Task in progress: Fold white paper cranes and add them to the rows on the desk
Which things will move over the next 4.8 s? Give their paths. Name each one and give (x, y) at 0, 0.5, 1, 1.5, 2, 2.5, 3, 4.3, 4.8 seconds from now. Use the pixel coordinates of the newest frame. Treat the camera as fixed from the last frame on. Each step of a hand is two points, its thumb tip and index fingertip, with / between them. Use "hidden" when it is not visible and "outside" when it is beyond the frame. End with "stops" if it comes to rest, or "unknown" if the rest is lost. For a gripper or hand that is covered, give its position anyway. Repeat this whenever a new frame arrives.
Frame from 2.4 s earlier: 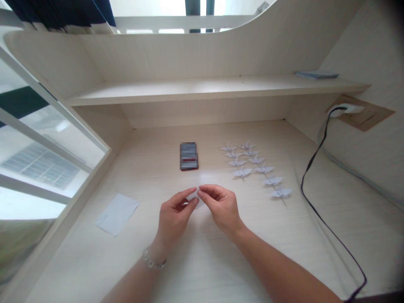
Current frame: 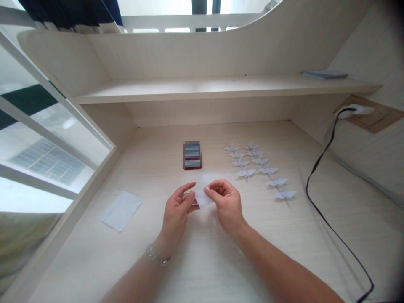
left hand: (195, 193)/(195, 184) (207, 202)/(205, 209) (204, 200)/(203, 205) (202, 197)/(203, 199) (203, 199)/(203, 202) (203, 199)/(204, 205) (199, 196)/(197, 201) (205, 202)/(204, 207) (202, 200)/(202, 205)
right hand: (207, 188)/(212, 187) (210, 186)/(214, 184) (208, 188)/(212, 186) (203, 192)/(207, 185) (207, 189)/(212, 182) (205, 192)/(213, 185) (203, 195)/(211, 187) (205, 193)/(209, 185) (203, 191)/(205, 186)

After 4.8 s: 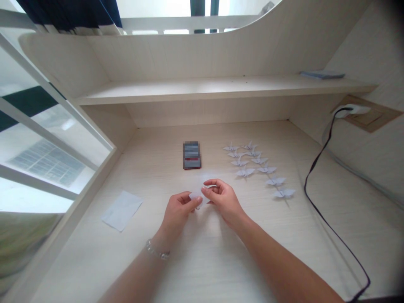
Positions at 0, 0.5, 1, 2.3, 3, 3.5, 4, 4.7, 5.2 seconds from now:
left hand: (202, 199)/(201, 204) (195, 192)/(197, 194) (195, 193)/(195, 196) (196, 194)/(196, 195) (190, 189)/(194, 191) (195, 194)/(194, 193) (194, 192)/(193, 190) (191, 193)/(192, 190) (197, 198)/(196, 189)
right hand: (202, 190)/(204, 186) (196, 195)/(200, 199) (209, 183)/(210, 184) (198, 196)/(202, 198) (201, 192)/(203, 194) (204, 187)/(204, 191) (203, 193)/(201, 192) (203, 203)/(193, 201) (202, 193)/(202, 190)

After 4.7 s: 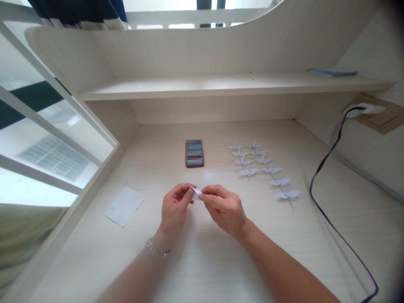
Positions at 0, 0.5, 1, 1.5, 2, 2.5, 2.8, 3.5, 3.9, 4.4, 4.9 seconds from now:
small folded white origami paper: (197, 192) (203, 197) (201, 195) (199, 193) (201, 202) (199, 202) (200, 204) (197, 208) (200, 210) stops
left hand: (194, 191)/(195, 188) (200, 197)/(199, 187) (197, 192)/(195, 189) (202, 196)/(197, 193) (201, 197)/(200, 194) (200, 196)/(199, 194) (200, 200)/(201, 196) (196, 202)/(198, 199) (200, 205)/(202, 202) (202, 208)/(203, 205) (200, 204)/(204, 202)
right hand: (206, 201)/(196, 199) (205, 192)/(205, 188) (204, 191)/(206, 193) (205, 190)/(205, 192) (202, 195)/(203, 196) (202, 196)/(202, 196) (202, 199)/(203, 200) (201, 204)/(200, 199) (205, 207)/(204, 202) (204, 206)/(202, 205) (205, 203)/(203, 204)

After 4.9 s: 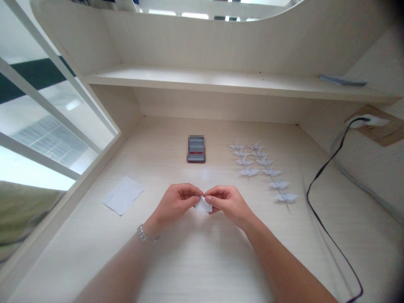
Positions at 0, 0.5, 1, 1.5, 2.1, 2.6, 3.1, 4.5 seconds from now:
left hand: (200, 199)/(204, 197) (200, 196)/(202, 193) (203, 194)/(201, 188) (200, 192)/(199, 185) stops

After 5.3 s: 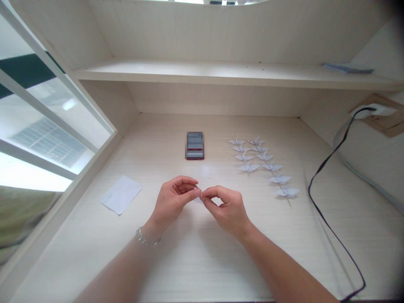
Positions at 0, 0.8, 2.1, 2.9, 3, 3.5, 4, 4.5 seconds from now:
left hand: (201, 193)/(198, 184) (200, 191)/(196, 185) (202, 190)/(197, 181) (197, 185)/(188, 178) (198, 186)/(189, 178) (199, 187)/(190, 178) (194, 185)/(187, 177) (204, 194)/(205, 196)
right hand: (206, 198)/(202, 199) (203, 198)/(202, 198) (200, 194)/(203, 200) (198, 198)/(199, 197) (198, 197)/(201, 198) (203, 191)/(203, 198) (204, 195)/(205, 201) (207, 196)/(204, 201)

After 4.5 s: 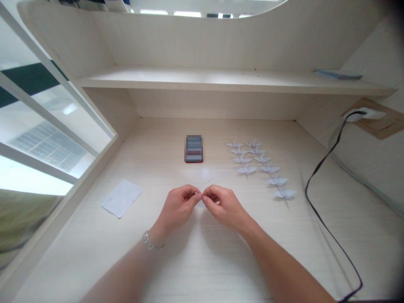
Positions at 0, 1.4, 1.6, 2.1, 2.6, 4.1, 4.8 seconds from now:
small folded white origami paper: (201, 204) (206, 204) (206, 207) (203, 198) (195, 198) (202, 192) (202, 196)
left hand: (203, 196)/(204, 198) (198, 200)/(201, 201) (199, 204)/(202, 208) (200, 192)/(200, 194) (195, 190)/(194, 193) (206, 198)/(206, 197) (206, 197)/(206, 194)
right hand: (206, 198)/(204, 203) (214, 197)/(213, 202) (212, 200)/(211, 205) (210, 194)/(208, 198) (212, 203)/(210, 205) (208, 191)/(208, 187) (207, 196)/(209, 196)

